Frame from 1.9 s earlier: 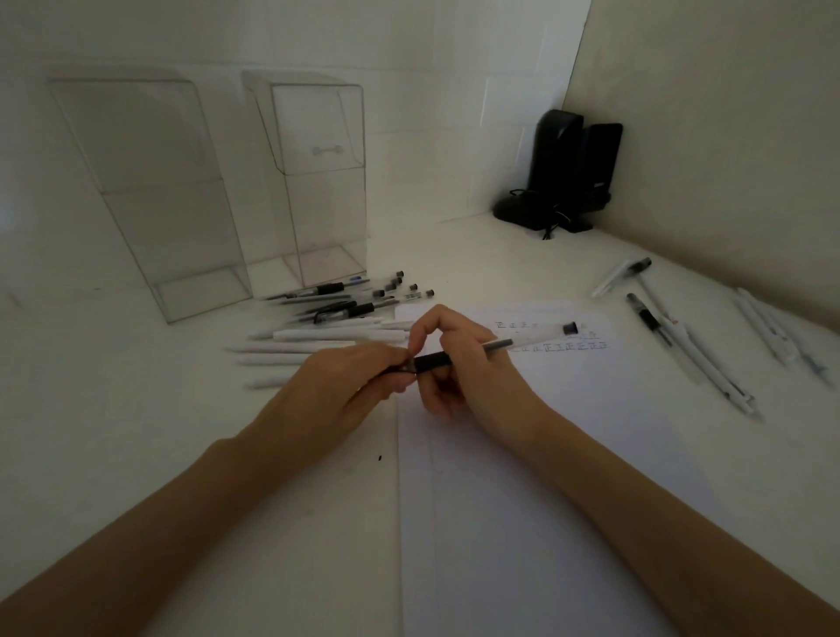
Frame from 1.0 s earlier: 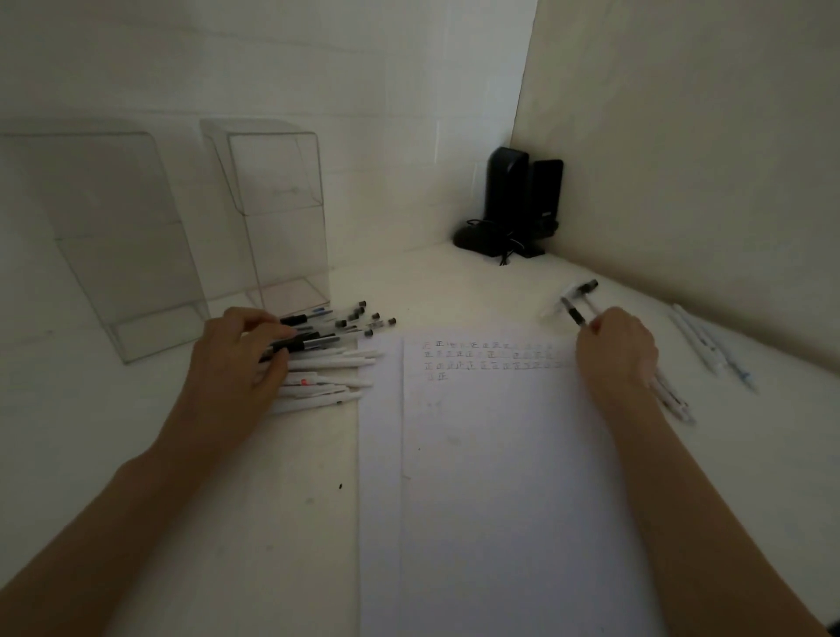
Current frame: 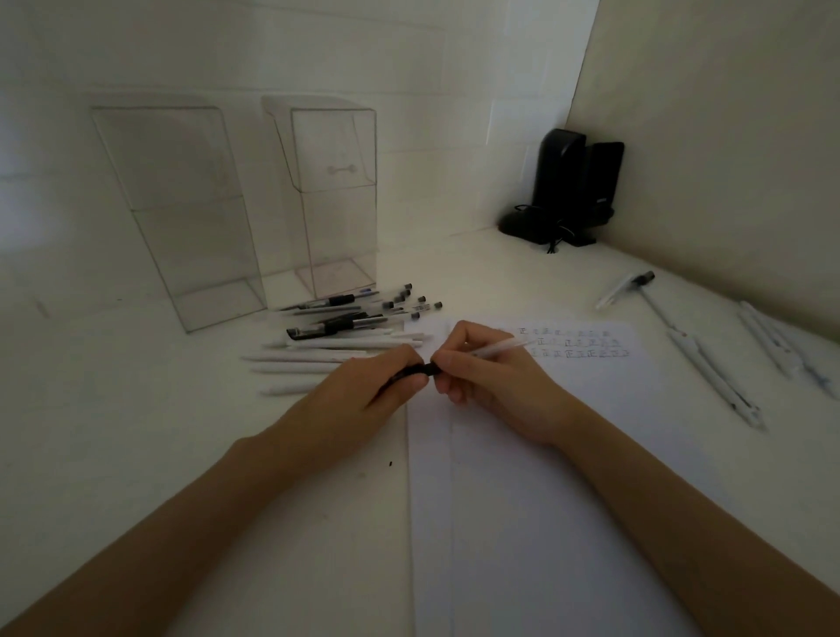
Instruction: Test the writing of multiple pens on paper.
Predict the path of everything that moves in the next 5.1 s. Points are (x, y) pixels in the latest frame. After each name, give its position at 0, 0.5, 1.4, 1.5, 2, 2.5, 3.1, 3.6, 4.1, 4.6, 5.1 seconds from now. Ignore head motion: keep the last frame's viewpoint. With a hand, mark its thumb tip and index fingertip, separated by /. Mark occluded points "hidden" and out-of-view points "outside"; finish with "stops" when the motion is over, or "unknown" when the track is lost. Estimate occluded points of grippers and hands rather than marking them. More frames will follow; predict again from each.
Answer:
clear gel pen with black grip and cap: (462, 359) (509, 334) (535, 329) (537, 327) (539, 326) (538, 325) (514, 339) (480, 359) (361, 319) (384, 317) (371, 332)
white retractable pen with small black mark: (722, 370) (722, 370) (722, 370) (722, 370) (722, 370) (722, 370) (722, 370) (722, 370) (722, 370) (715, 364) (591, 357)
left hand: (426, 376)/(425, 378) (441, 391)/(419, 361) (457, 423)/(460, 393) (456, 423)/(458, 392) (457, 423)/(456, 391) (455, 428)/(463, 380) (433, 374)/(428, 364) (431, 377)/(431, 379) (315, 320)/(322, 301) (350, 326)/(347, 311) (443, 400)/(462, 380)
right hand: (434, 356)/(443, 367) (478, 316)/(453, 328) (490, 345)/(513, 353) (493, 343)/(514, 349) (495, 344)/(517, 350) (497, 342)/(520, 349) (475, 331)/(460, 346) (447, 340)/(426, 352) (634, 319)/(655, 311) (670, 348)/(701, 340) (567, 360)/(565, 342)

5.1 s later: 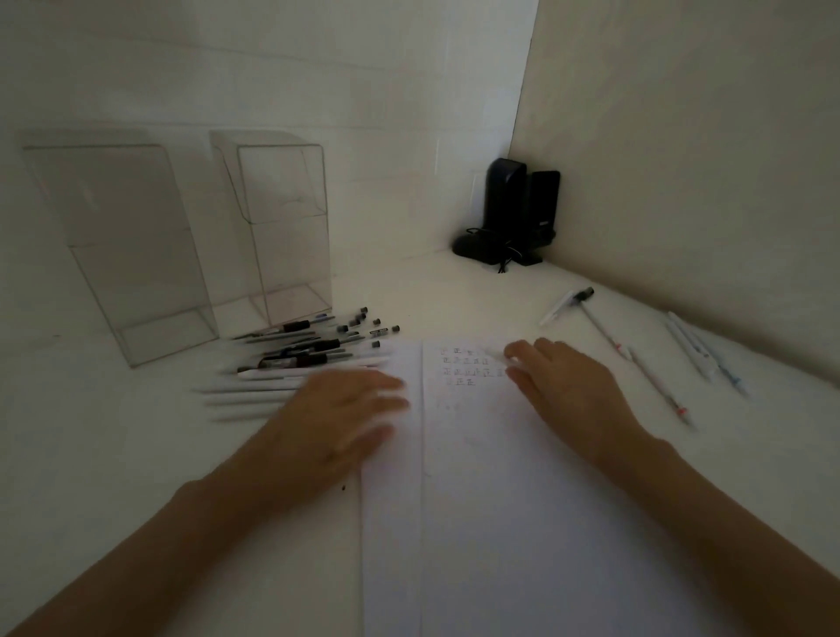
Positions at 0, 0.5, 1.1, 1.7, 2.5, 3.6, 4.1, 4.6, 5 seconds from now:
white retractable pen with small black mark: (525, 372) (488, 405) (484, 414) (499, 408) (504, 344) (499, 345) (500, 345) (389, 386) (332, 369)
left hand: (392, 421)/(412, 400) (417, 456)/(420, 461) (407, 455)/(416, 451) (403, 471)/(423, 438) (410, 462)/(429, 435) (412, 471)/(435, 428) (412, 471)/(436, 426) (397, 404)/(408, 345) (391, 395)/(379, 396)
right hand: (512, 375)/(509, 358) (492, 428)/(485, 396) (464, 413)/(474, 417) (472, 430)/(474, 413) (438, 340)/(457, 359) (464, 360)/(484, 365) (464, 360)/(487, 365) (413, 373)/(416, 366) (523, 311)/(516, 302)

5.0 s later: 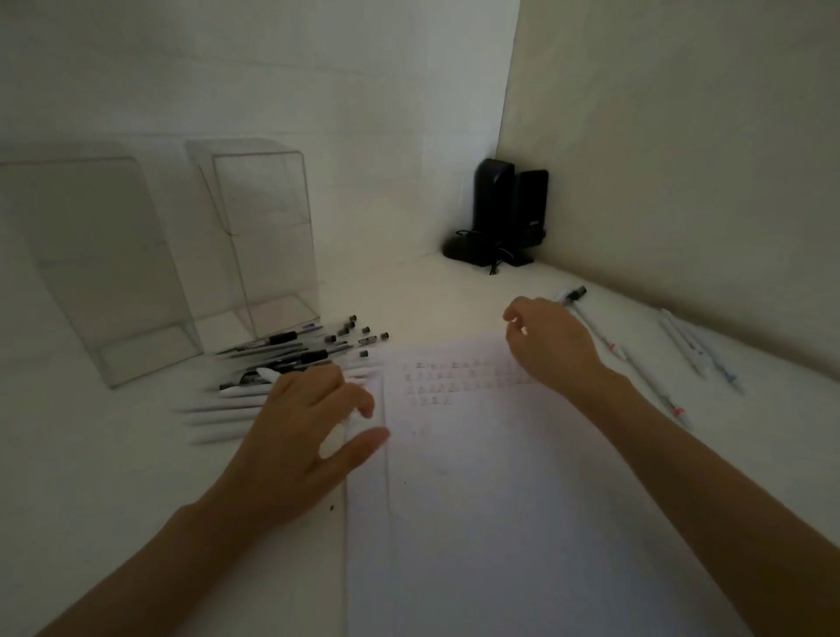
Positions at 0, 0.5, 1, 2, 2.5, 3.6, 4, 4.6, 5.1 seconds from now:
white retractable pen with small black mark: (308, 391) (308, 366) (350, 353) (381, 383) stops
white retractable pen with black label: (551, 307) (556, 303) (557, 300) (474, 369) (499, 366) (472, 425) (484, 350) (500, 355) (492, 355)
clear gel pen with black grip and red-tipped cap: (567, 301) (567, 301) (569, 309) (582, 334) stops
left hand: (377, 411)/(367, 410) (371, 388)/(353, 386) (413, 399)/(415, 388) (407, 430)/(417, 415) (414, 438)/(416, 415) (431, 459)/(421, 418) (433, 457)/(420, 420) (430, 456)/(435, 414) (423, 467)/(446, 411)
right hand: (514, 315)/(506, 306) (547, 314)/(555, 321) (561, 325)/(572, 329) (434, 415)/(450, 347) (463, 368)/(489, 346) (445, 371)/(489, 385) (452, 353)/(468, 361) (453, 376)/(479, 379) (447, 381)/(470, 383)

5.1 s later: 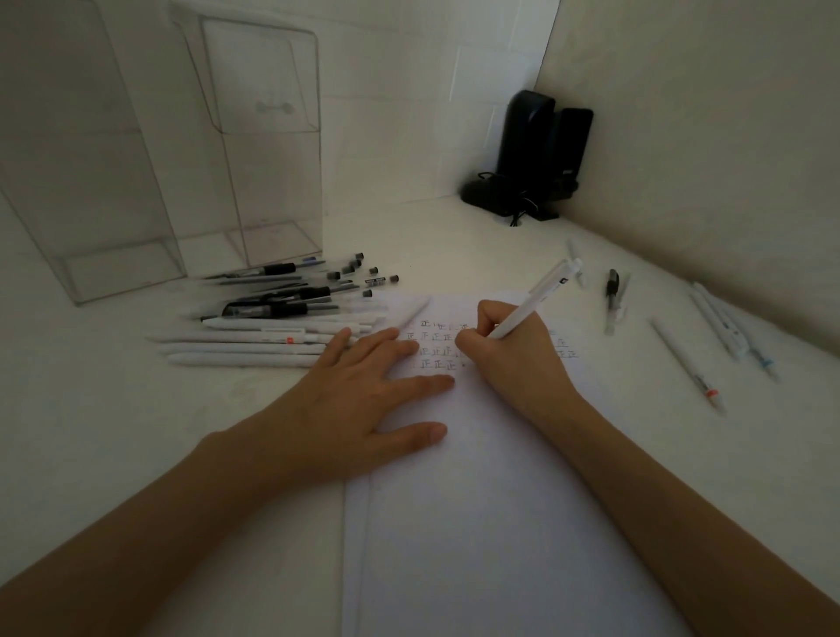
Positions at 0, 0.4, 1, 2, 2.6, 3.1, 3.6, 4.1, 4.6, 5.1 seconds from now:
white retractable pen with black label: (522, 311) (522, 312) (549, 314) (352, 264) (323, 301) (286, 325) stops
clear gel pen with black grip and red-tipped cap: (610, 301) (610, 301) (610, 301) (610, 301) (610, 301) (608, 303) (423, 315) (444, 326) (538, 276) (532, 313)
left hand: (438, 428)/(463, 368) (438, 426)/(462, 366) (439, 422)/(454, 368) (306, 252)/(315, 250) (370, 306)/(357, 286) (398, 342)/(382, 327) (382, 301)/(366, 265) (423, 345)/(411, 339) (442, 374)/(424, 303) (448, 415)/(434, 375)
right hand: (464, 335)/(492, 340) (465, 334)/(489, 341) (462, 304)/(491, 328) (448, 299)/(454, 258) (489, 284)/(488, 289) (631, 322)/(630, 318) (472, 305)/(462, 300) (423, 323)/(422, 334) (512, 261)/(480, 268) (480, 330)/(505, 338)

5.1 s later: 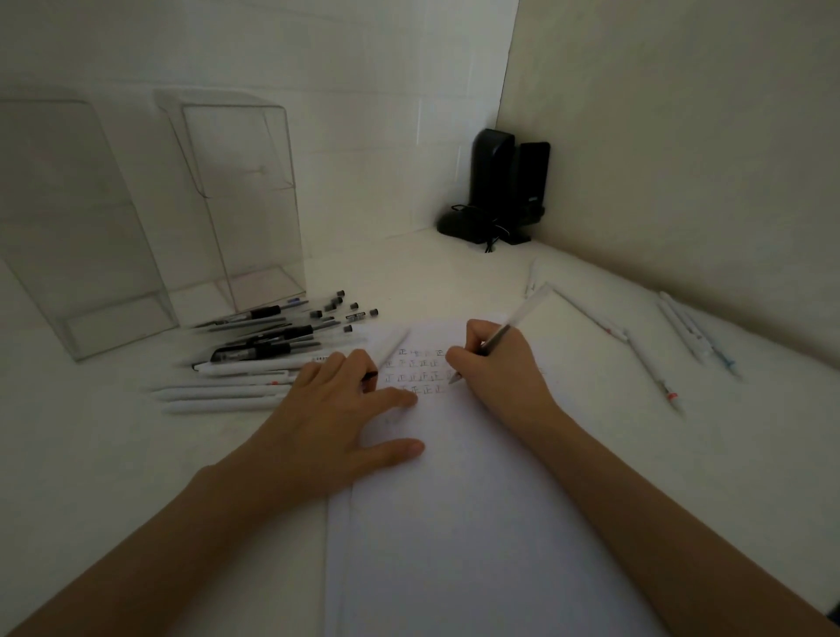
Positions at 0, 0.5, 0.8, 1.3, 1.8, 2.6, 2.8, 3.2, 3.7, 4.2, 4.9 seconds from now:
clear gel pen with black grip and red-tipped cap: (500, 335) (496, 336) (497, 334) (496, 334) (489, 336) (451, 364) (445, 364) (380, 286) (295, 338) stops
white pen with orange band: (654, 373) (654, 373) (654, 373) (654, 373) (654, 373) (654, 373) (654, 373) (654, 373) (653, 354) (593, 301) (479, 347)
left hand: (422, 437)/(412, 401) (421, 437)/(413, 398) (421, 439)/(413, 399) (396, 414)/(407, 371) (382, 374)/(375, 325) (409, 400)/(395, 377) (402, 387)/(384, 397) (333, 313)/(326, 312) (380, 370)/(365, 352) (396, 388)/(398, 382) (408, 405)/(406, 410)
right hand: (454, 355)/(475, 361) (451, 359)/(474, 363) (453, 355)/(478, 359) (453, 357)/(480, 361) (447, 319)/(423, 332) (415, 357)/(399, 375) (416, 351)/(405, 365) (401, 324)/(389, 327) (615, 328)/(647, 315) (587, 292)/(592, 289) (489, 349)/(494, 349)

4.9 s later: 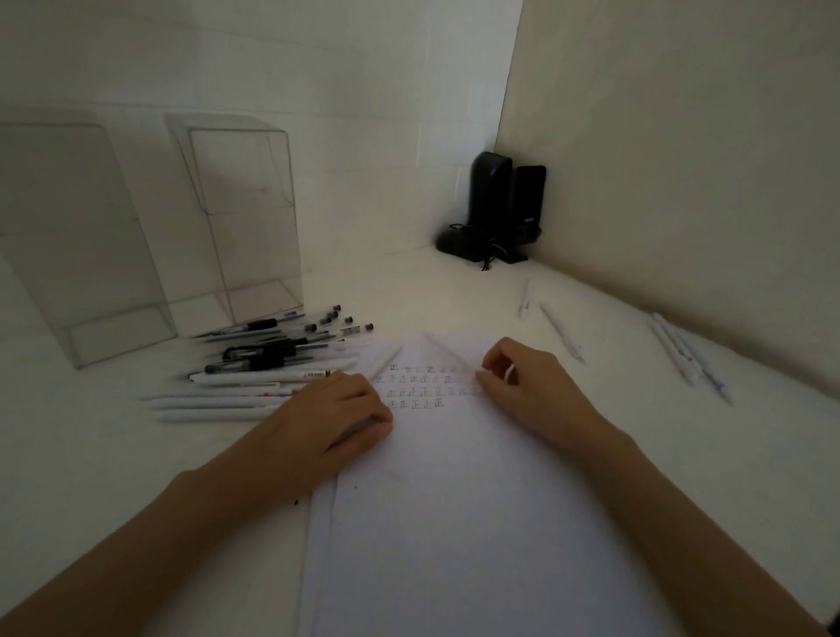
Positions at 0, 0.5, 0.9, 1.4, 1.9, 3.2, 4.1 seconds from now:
white pen with orange band: (466, 364) (489, 350) (474, 335) (534, 359) (517, 363) (511, 364) (431, 407)
left hand: (392, 419)/(393, 424) (385, 418)/(390, 421) (386, 416)/(390, 422) (406, 446)/(415, 429) (418, 482)/(442, 430) (419, 483)/(442, 429) (425, 444)/(442, 381)
right hand: (478, 366)/(483, 366) (468, 359)/(466, 320) (444, 379)/(451, 331) (509, 331)/(496, 322) (466, 372)/(488, 381) (460, 376)/(485, 384) (445, 382)/(444, 386)

